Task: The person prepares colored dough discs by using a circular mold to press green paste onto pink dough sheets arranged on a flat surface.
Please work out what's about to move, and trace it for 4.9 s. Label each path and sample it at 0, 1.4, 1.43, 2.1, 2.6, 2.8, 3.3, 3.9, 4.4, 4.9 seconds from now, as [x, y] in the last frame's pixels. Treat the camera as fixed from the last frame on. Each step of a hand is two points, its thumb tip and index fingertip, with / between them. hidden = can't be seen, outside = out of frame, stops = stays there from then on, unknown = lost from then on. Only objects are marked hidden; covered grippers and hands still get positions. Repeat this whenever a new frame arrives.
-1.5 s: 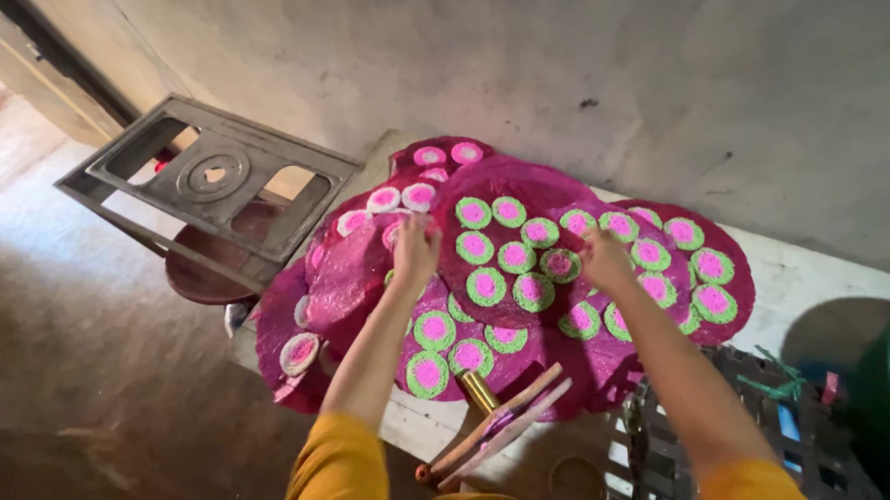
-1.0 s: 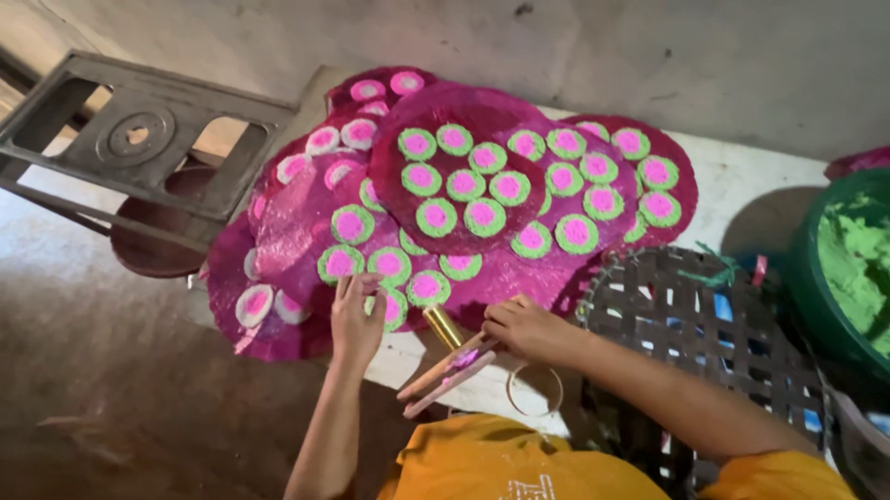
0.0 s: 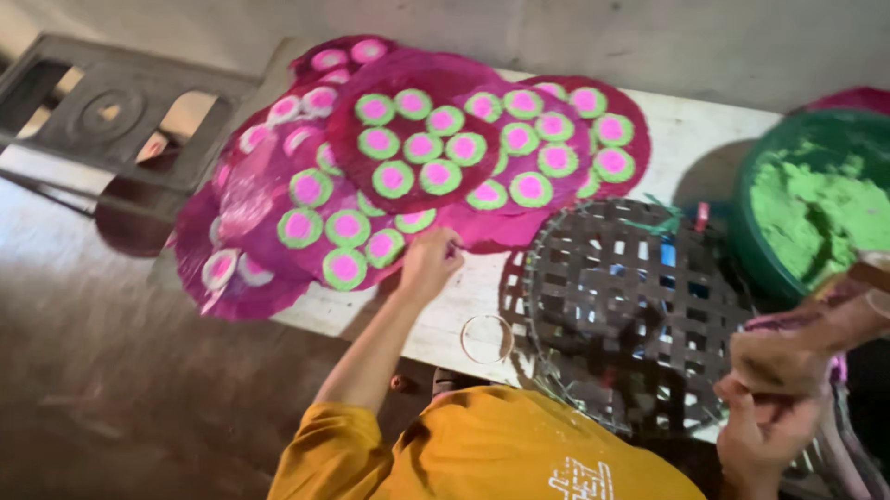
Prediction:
wooden press with pink dough: [793, 347] [851, 385] [824, 384] outside [611, 376] [590, 364] [565, 365] [451, 301] [451, 320] [450, 318]
wooden press with green dough: hidden hidden hidden outside outside outside outside outside [829, 418] [835, 448]
round pink mesh mat: [498, 226] [661, 304] [661, 306] [649, 307] stops
left hand: [457, 256]/[456, 247] [749, 386]/[772, 331] [748, 395]/[773, 349] outside/[722, 498] [534, 364]/[554, 356] [552, 368]/[566, 350] [558, 338]/[572, 315] [478, 335]/[480, 333] [474, 334]/[476, 337] [469, 319]/[481, 320]
right hand: [736, 381]/[780, 372] [823, 461]/[828, 434] [818, 466]/[822, 432] outside outside [838, 442]/[843, 424] [691, 438]/[679, 436] [746, 390]/[783, 361] [809, 463]/[850, 460] [781, 489]/outside

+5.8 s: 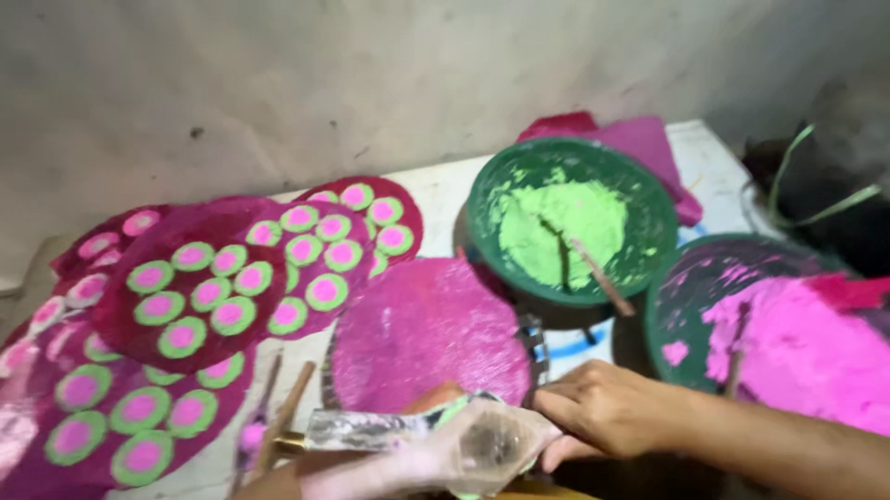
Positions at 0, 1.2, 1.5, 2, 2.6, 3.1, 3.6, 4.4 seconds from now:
wooden press with green dough: [452, 444] [588, 212] [494, 178] [502, 173] [512, 176] [502, 183] [476, 228] [327, 334]
long wooden spatula with green dough: [595, 271] [595, 271] [617, 195] [558, 216] [548, 228] [559, 188] [597, 199] [478, 289]
left hand: [499, 421]/[517, 370] [528, 282]/[537, 287] [488, 217]/[484, 215] [507, 213]/[500, 217] [512, 203]/[488, 201] [509, 206]/[497, 208] [459, 243]/[437, 223] [384, 329]/[370, 309]
right hand: [542, 464]/[556, 414] [599, 210]/[604, 169] [625, 200]/[616, 195] [554, 212]/[556, 214] [553, 225]/[546, 214] [554, 195]/[556, 197] [625, 196]/[609, 205] [488, 316]/[460, 285]

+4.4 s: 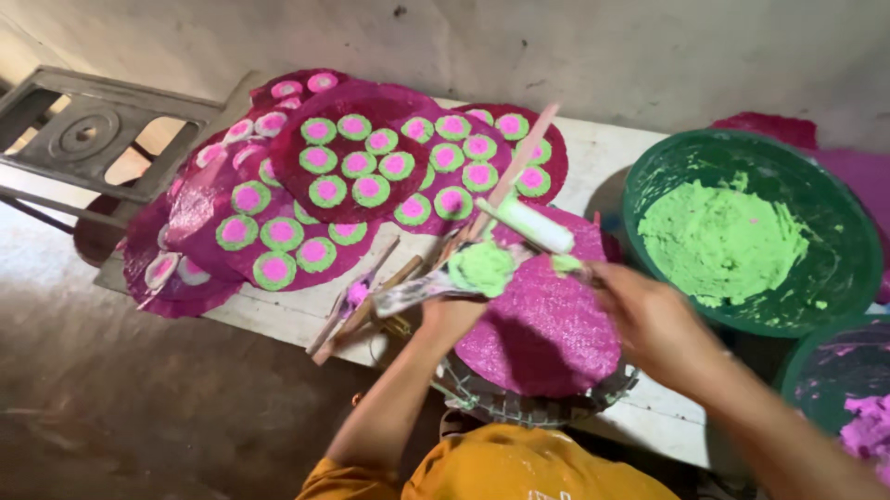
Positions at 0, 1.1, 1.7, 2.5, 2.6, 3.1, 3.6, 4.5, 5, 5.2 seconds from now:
wooden press with green dough: [480, 257] [495, 260] [491, 268] [452, 253] [427, 238] [460, 227] [439, 209] [464, 367] [418, 307] [484, 284]
thin white ring mold: hidden hidden hidden hidden hidden hidden hidden [306, 330] [348, 340] [360, 343]
long wooden spatula with green dough: [605, 278] [610, 265] [599, 283] [601, 293] [570, 272] [551, 276] [680, 251] [645, 240] stops
left hand: [488, 275]/[481, 252] [495, 269]/[479, 213] [489, 284]/[492, 274] [455, 266]/[445, 241] [453, 251]/[439, 224] [469, 248]/[455, 209] [459, 245]/[455, 226] [465, 372]/[471, 369] [390, 323]/[377, 270] [369, 348]/[364, 316]
right hand: [607, 307]/[591, 266] [561, 280]/[547, 270] [539, 294]/[536, 282] [568, 301]/[562, 283] [567, 282]/[563, 255] [549, 298]/[544, 281] [683, 264]/[675, 242] [488, 383]/[459, 350] [464, 390]/[446, 326] [486, 372]/[484, 318]

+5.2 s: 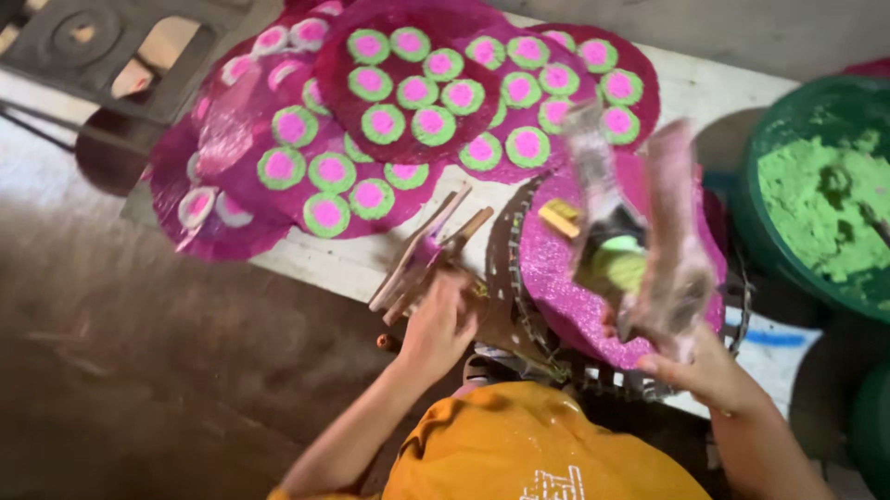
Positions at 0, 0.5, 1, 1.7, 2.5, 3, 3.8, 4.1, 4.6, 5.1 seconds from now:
wooden press with green dough: [633, 264] [755, 301] [699, 294] [602, 268] [594, 259] [691, 277] [768, 272] [623, 255] [582, 224] [576, 208]
thin white ring mold: [501, 328] [505, 324] [593, 288] [580, 292] [580, 292] [580, 292] [571, 242] stops
left hand: [475, 318]/[469, 282] [475, 350]/[479, 343] [596, 275]/[583, 233] [494, 202]/[516, 202] [490, 188]/[517, 194] [585, 228]/[597, 216] [570, 273]/[566, 193] [521, 151]/[580, 146] [472, 151]/[499, 172] [480, 130]/[502, 154]
right hand: [643, 367]/[620, 298] [712, 385]/[721, 305] [761, 385]/[706, 319] [658, 286]/[665, 337] [639, 284]/[637, 306] [768, 298]/[752, 338] [853, 324]/[734, 314] [685, 266]/[660, 316] [615, 230]/[639, 280] [611, 222]/[612, 238]

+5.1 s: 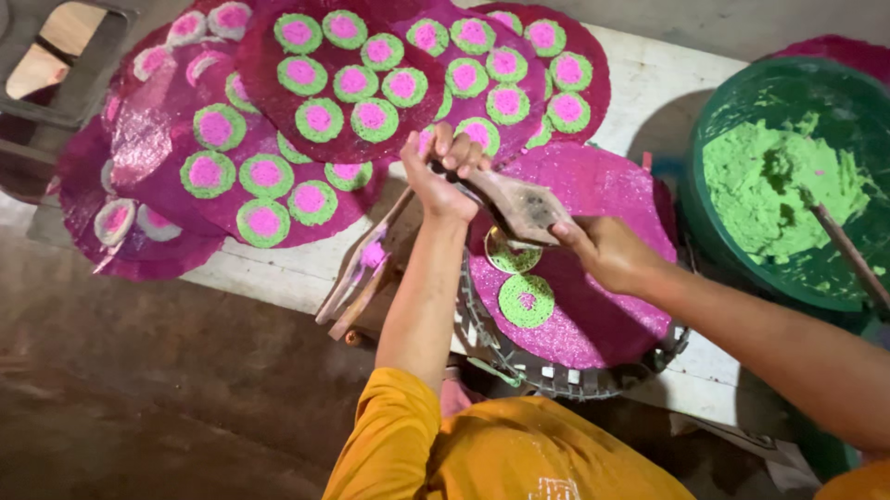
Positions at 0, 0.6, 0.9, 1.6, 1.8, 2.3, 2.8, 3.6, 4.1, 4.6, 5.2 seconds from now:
wooden press with green dough: [521, 211] [659, 206] [734, 247] [655, 356] [704, 415] [686, 422] [673, 263] [716, 151] [675, 126] [636, 241] [562, 248]
thin white ring mold: [513, 246] [515, 245] [518, 249] [548, 195] stops
long wooden spatula with green dough: [845, 250] [845, 250] [845, 250] [845, 250] [845, 250] [845, 250] [845, 250] [797, 175] [823, 230] [888, 242] [849, 259]
left hand: [414, 132]/[440, 157] [510, 246]/[514, 182] [508, 284]/[528, 204] [658, 439]/[754, 371] [654, 439]/[735, 407] [606, 364]/[640, 352] [659, 309]/[662, 308] [732, 180]/[729, 180] [698, 165]/[683, 148] [658, 254]/[644, 184] [579, 263]/[565, 225]
right hand: [558, 225]/[562, 238] [721, 232]/[688, 279] [791, 313]/[699, 303] [734, 440]/[748, 386] [811, 496]/[835, 412] outside outside [798, 164]/[789, 167] [822, 237]/[808, 222] [812, 262]/[783, 245] [768, 292]/[728, 270]

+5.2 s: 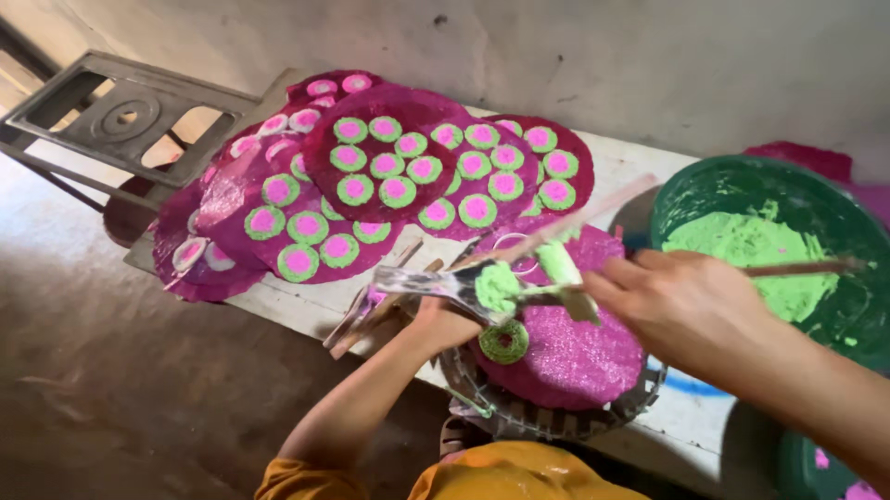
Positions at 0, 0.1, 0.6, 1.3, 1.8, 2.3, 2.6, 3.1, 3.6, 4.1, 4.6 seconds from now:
wooden press with green dough: [494, 282] [505, 282] [511, 291] [473, 218] [489, 205] [617, 332] [540, 362] [511, 327] [623, 329] [610, 314] [545, 318]
thin white ring mold: [516, 251] [516, 251] [516, 251] [516, 251] [516, 251] [516, 251] [516, 251] [516, 251] [516, 251] [516, 251] [482, 305]
long wooden spatula with green dough: [681, 279] [635, 289] [638, 311] [546, 319] [594, 303] [770, 332] stops
dark woven basket tray: [552, 337] [552, 337] [552, 337] [552, 337] [552, 337] [552, 337] [552, 337] [552, 337] [538, 335] [535, 338] [532, 329]
left hand: [505, 295]/[498, 265] [511, 300]/[509, 291] [527, 298]/[525, 264] [473, 239]/[454, 188] [493, 236]/[487, 225] [579, 375]/[605, 358] [528, 390]/[531, 365] [485, 358]/[504, 332] [470, 254]/[473, 239] [458, 342]/[437, 308] [470, 293]/[454, 247]
right hand: [628, 307]/[601, 290] [579, 305]/[562, 288] [589, 317]/[576, 298] [551, 329]/[544, 296] [603, 321]/[594, 296] [739, 288]/[715, 218] [592, 376]/[601, 324] [544, 389]/[538, 298] [595, 411]/[586, 362] [579, 389]/[573, 346] [581, 368]/[545, 350]

